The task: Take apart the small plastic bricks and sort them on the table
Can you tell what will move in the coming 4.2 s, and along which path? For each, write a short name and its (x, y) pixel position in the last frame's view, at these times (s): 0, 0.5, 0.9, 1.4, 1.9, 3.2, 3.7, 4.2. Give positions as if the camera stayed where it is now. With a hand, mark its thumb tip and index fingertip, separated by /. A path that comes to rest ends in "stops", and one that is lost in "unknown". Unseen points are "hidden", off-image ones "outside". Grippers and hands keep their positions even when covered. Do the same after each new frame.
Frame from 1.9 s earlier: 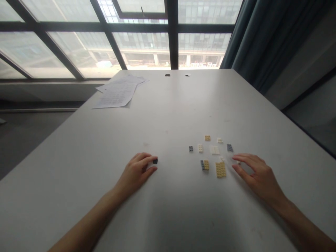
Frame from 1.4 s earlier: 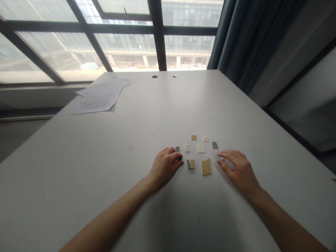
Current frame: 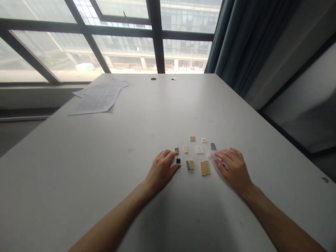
bunch of assorted plastic bricks: (198, 155) (198, 155) (198, 155) (198, 155) (198, 155) hidden (91, 172) (95, 170)
left hand: (178, 164)/(180, 155) (147, 204)/(137, 176) outside/(98, 212) outside/(152, 197) (152, 251)/(156, 192) (132, 170)/(128, 152) (101, 181)/(77, 164) (92, 155)/(89, 147)
right hand: (218, 159)/(214, 155) (224, 157)/(223, 155) (219, 244)/(215, 178) outside/(169, 218) (191, 241)/(181, 202) (126, 161)/(124, 151) (98, 158)/(96, 151) (95, 188)/(105, 161)

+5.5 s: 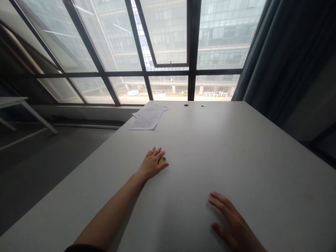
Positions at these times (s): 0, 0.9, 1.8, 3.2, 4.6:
bunch of assorted plastic bricks: (162, 160) (159, 160) (185, 167) (197, 165) (192, 161)
right hand: (214, 224)/(208, 202) outside/(211, 200) (196, 195)/(201, 169) (192, 179)/(198, 161) (198, 173)/(199, 160)

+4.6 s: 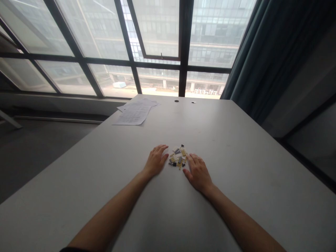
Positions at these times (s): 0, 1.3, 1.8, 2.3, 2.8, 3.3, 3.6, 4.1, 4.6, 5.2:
thin tan brick: hidden (182, 165) (176, 180) (177, 183) (177, 182) (166, 178) (168, 179) hidden hidden hidden
small tan brick: hidden hidden hidden hidden hidden hidden hidden hidden (174, 156) (176, 185)
left hand: (167, 154)/(169, 147) (172, 158)/(173, 157) (173, 182)/(175, 183) (175, 185)/(176, 185) (175, 186)/(176, 186) (165, 179)/(164, 183) (165, 181)/(165, 179) (165, 180)/(170, 178) (165, 182)/(170, 179) (170, 183)/(172, 177)
right hand: (186, 169)/(187, 156) (184, 172)/(182, 163) (178, 180)/(177, 186) (180, 182)/(177, 187) (179, 183)/(177, 181) (181, 184)/(177, 178) (183, 180)/(180, 174) (175, 158)/(172, 157) (175, 158)/(173, 158) (178, 185)/(178, 182)

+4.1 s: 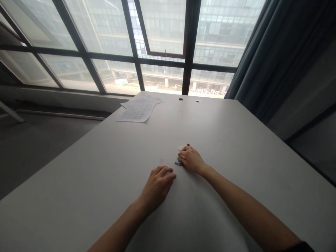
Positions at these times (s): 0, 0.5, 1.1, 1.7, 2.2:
small tan brick: hidden (180, 155) (184, 185) stops
left hand: (171, 179)/(176, 178) (171, 181)/(176, 178) (178, 183)/(180, 176) (180, 187)/(183, 186) (181, 190)/(186, 187)
right hand: (181, 157)/(178, 156) (180, 157)/(178, 156) (186, 185)/(186, 181) (185, 188)/(185, 186) (186, 186)/(187, 181)

